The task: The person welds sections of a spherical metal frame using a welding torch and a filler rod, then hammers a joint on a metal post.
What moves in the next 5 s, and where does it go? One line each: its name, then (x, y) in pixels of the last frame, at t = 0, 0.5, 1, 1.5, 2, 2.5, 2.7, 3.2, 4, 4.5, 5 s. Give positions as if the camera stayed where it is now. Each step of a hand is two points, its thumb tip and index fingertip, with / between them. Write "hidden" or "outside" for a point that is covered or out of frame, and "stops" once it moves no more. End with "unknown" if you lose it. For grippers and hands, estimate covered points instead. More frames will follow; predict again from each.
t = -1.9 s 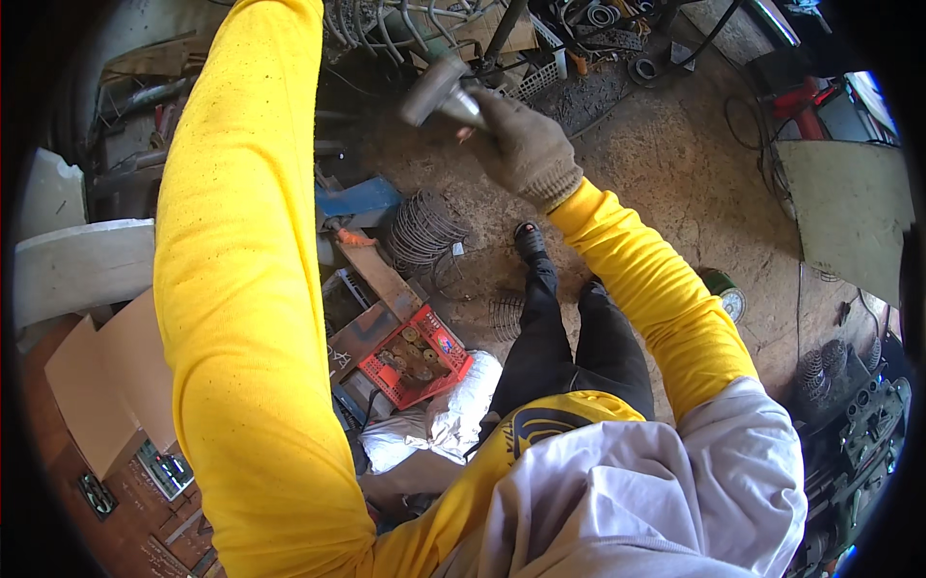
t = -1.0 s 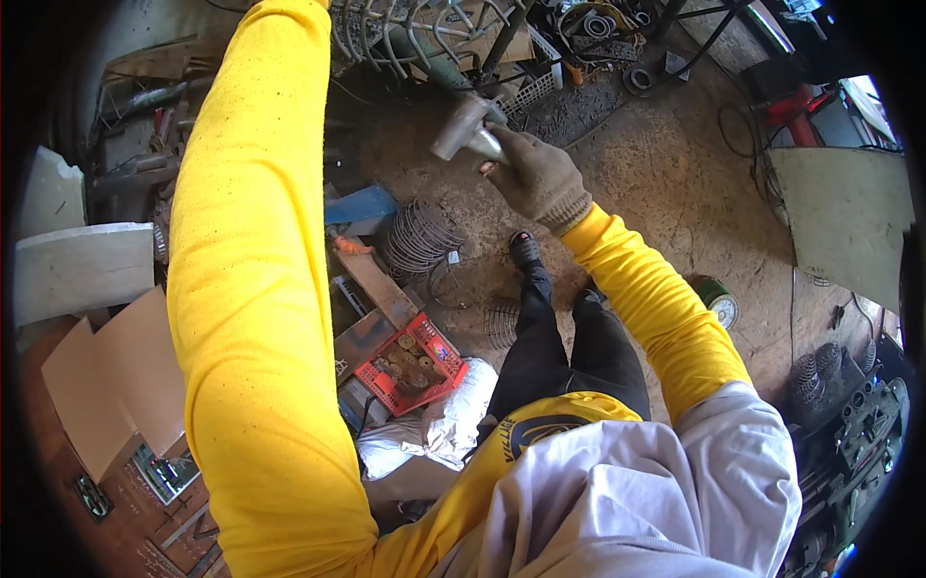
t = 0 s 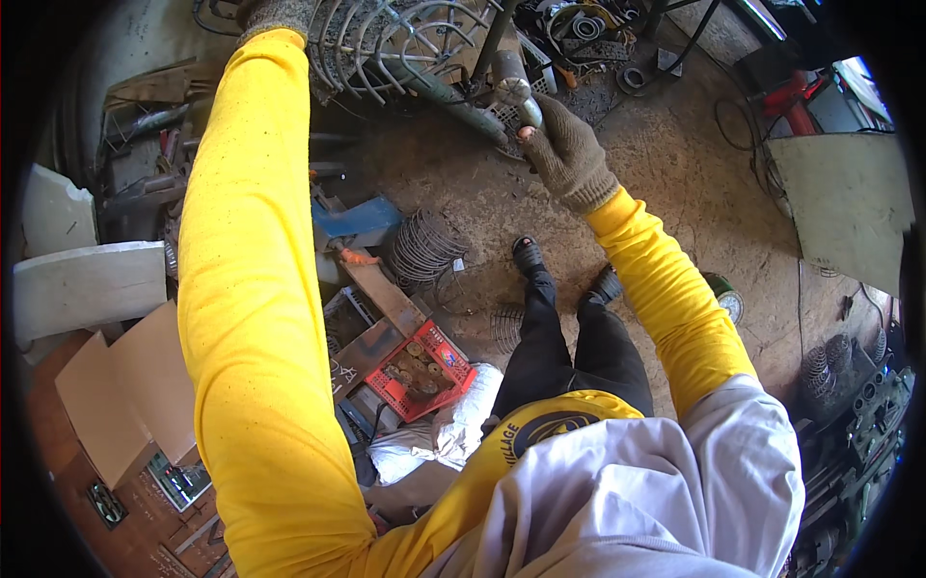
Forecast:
metal hammer: (521, 98) (553, 97) (547, 105) (557, 103) (559, 125) (602, 253) (602, 275) (639, 305) (643, 60) hidden hidden
spherical metal wire frame: (388, 39) (385, 38) (386, 38) (379, 41) (383, 38) (386, 38) (380, 37) (376, 49) (441, 31) (422, 18) (416, 27)
right hand: (516, 134)/(525, 96) (550, 82)/(522, 76) (549, 82)/(513, 82) (551, 83)/(521, 81) (557, 109)/(532, 109) (593, 231)/(584, 236) (590, 261)/(587, 267) (627, 285)/(626, 296) (621, 59)/(621, 52) outside outside

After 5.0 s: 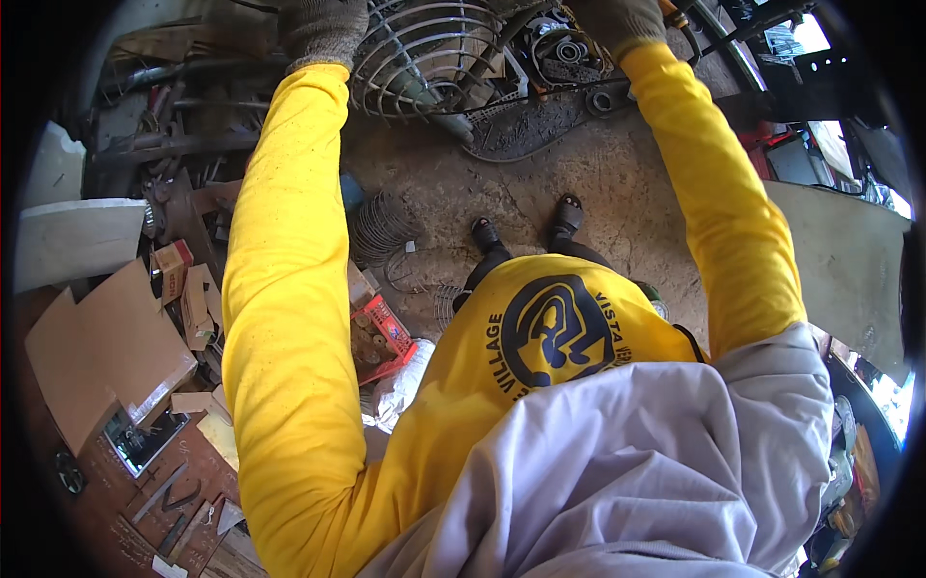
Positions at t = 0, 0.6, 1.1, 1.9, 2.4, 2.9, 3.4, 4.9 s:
spherical metal wire frame: (422, 51) (404, 53) (404, 53) (408, 35) (413, 34) (425, 27) (424, 23) (424, 89)
welding electrode holder: hidden hidden hidden hidden hidden hidden (784, 8) (552, 139)
short metal rod piece: hidden (454, 214) (422, 224) (348, 46) hidden hidden hidden hidden
left hand: outside (448, 236)/(449, 227) (405, 266)/(419, 221) (383, 45)/(372, 57) (411, 63)/(391, 73) (421, 60)/(398, 21) (411, 66)/(385, 37) (399, 37)/(396, 7)
right hand: outside (493, 230)/(472, 203) (467, 219)/(463, 202) (594, 192)/(602, 171) (600, 149)/(601, 130) (625, 113)/(625, 96) (753, 3)/(772, 20) (535, 187)/(536, 167)

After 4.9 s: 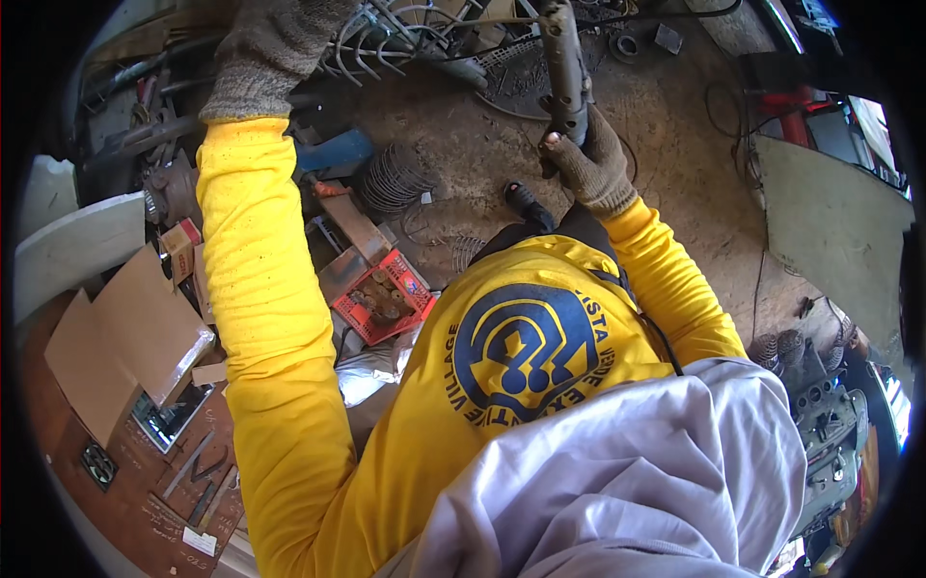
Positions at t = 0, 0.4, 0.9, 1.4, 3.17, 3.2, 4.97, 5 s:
welding electrode holder: (566, 79) (539, 72) (532, 70) (544, 70) (544, 76) (546, 74) (563, 72) (563, 70)
right hand: (546, 137)/(548, 112) (525, 131)/(530, 108) (520, 129)/(522, 104) (529, 124)/(523, 98) (521, 130)/(527, 107) (521, 130)/(528, 108) (534, 122)/(539, 108) (534, 121)/(539, 109)

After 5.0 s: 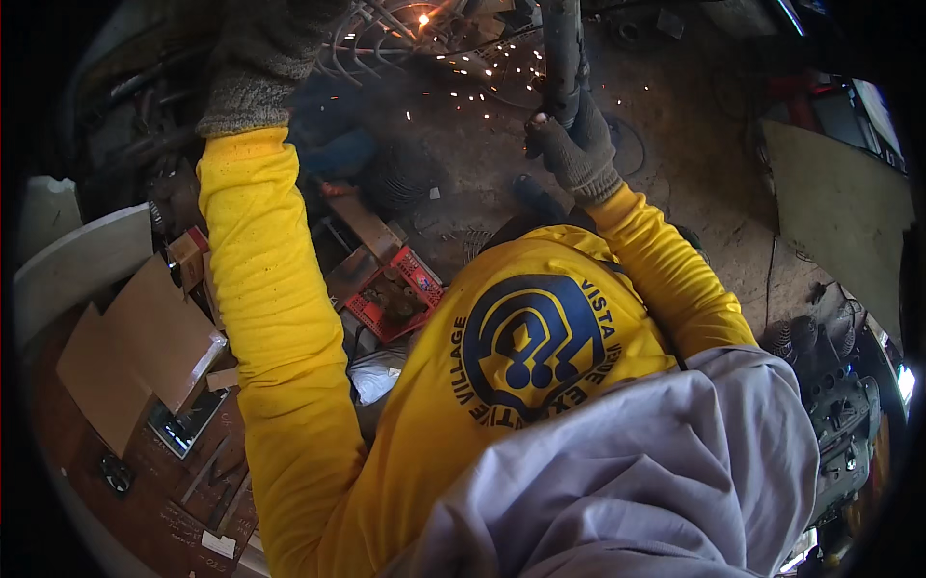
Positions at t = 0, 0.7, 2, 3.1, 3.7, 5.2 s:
welding electrode holder: (563, 61) (552, 60) (526, 93) (384, 179) (484, 63) (598, 189)
left hand: outside outside (457, 197)/(462, 172) (453, 206)/(444, 188) (514, 161)/(504, 142) outside
right hand: (535, 116)/(540, 103) (527, 120)/(535, 99) (519, 179)/(535, 116) (520, 170)/(524, 117) (504, 204)/(504, 153) (539, 242)/(562, 211)

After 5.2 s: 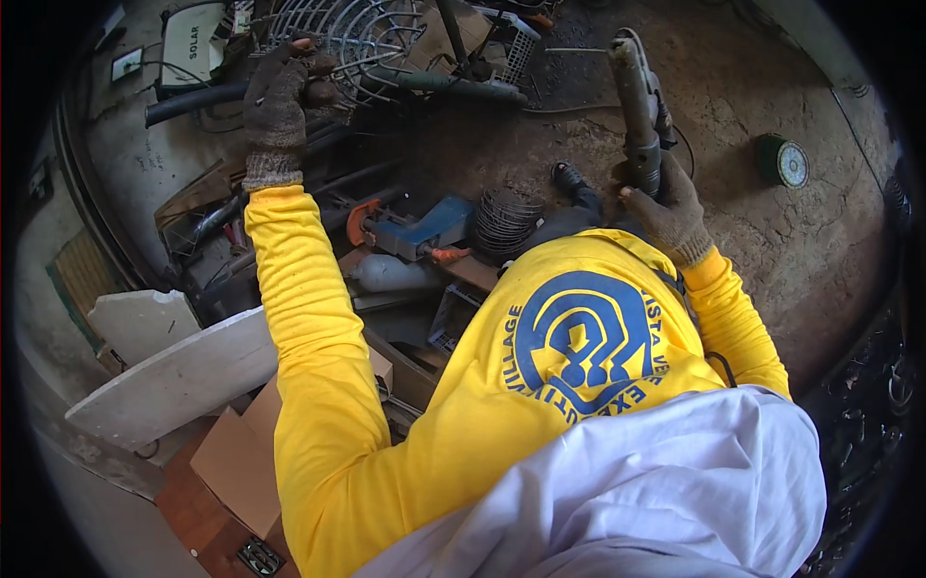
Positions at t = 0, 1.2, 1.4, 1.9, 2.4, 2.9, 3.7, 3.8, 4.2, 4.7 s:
welding electrode holder: (641, 113) (535, 149) (555, 142) (606, 136) (596, 139) (555, 144) (491, 110) (495, 108) (491, 104) (493, 101)
long thin metal filler rod: hidden (342, 59) (334, 73) (298, 90) (316, 82) (342, 68) stops
left hand: (296, 64)/(303, 41) (320, 62)/(319, 38) (301, 82)/(304, 63) (227, 107)/(245, 99) (289, 86)/(292, 70) (314, 61)/(310, 36) (330, 65)/(308, 34) (335, 61)/(312, 30) (334, 66)/(311, 33) (335, 72)/(311, 37)
right hand: (623, 190)/(629, 155) (544, 200)/(549, 151) (554, 193)/(566, 147) (590, 188)/(605, 148) (587, 192)/(599, 153) (554, 195)/(563, 151) (507, 139)/(501, 120) (509, 136)/(504, 116) (502, 134)/(499, 112) (495, 137)/(482, 120)

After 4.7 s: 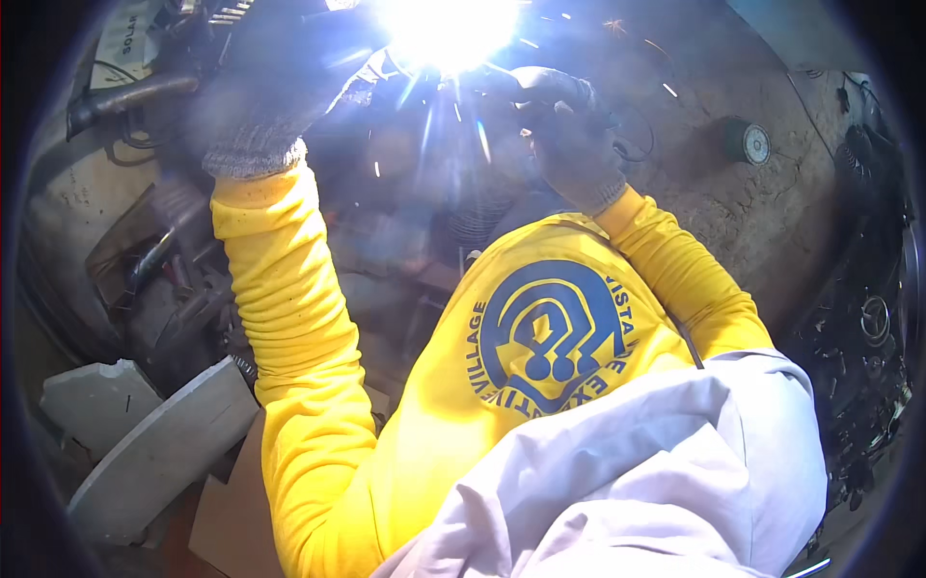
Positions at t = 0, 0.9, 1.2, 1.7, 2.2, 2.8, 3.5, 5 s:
left hand: (380, 16)/outside (369, 22)/outside (375, 10)/outside (369, 9)/outside (388, 15)/outside (401, 9)/outside (391, 11)/outside (397, 24)/outside
right hand: (530, 129)/(520, 108) (537, 127)/(536, 106) (540, 123)/(539, 101) (538, 129)/(536, 105) (534, 154)/(524, 107) (539, 124)/(537, 104) (545, 121)/(535, 110) (547, 122)/(542, 105)

